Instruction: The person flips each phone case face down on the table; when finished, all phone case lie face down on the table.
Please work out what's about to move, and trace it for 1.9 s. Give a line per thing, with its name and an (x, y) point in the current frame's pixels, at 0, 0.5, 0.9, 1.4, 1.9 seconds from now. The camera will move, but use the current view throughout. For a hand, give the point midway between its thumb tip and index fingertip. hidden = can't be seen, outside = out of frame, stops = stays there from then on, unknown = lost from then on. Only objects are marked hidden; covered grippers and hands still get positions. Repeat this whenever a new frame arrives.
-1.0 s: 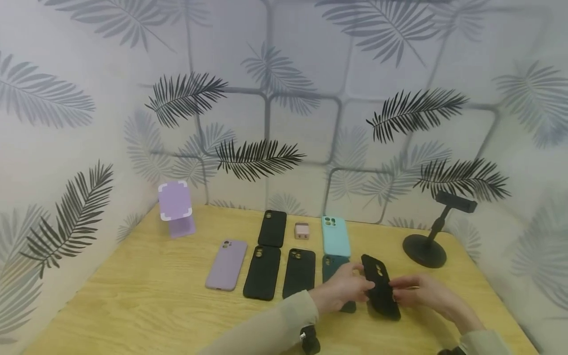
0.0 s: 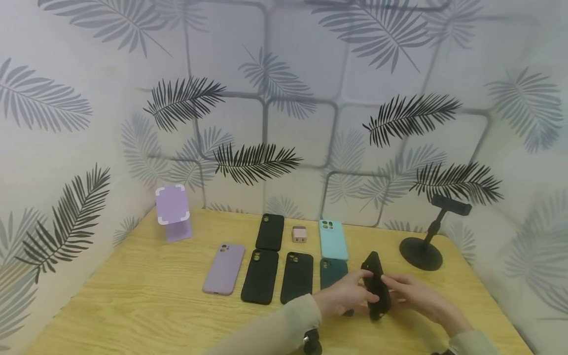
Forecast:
right hand: (373, 271) (379, 269) (382, 274) (383, 279) (382, 280)

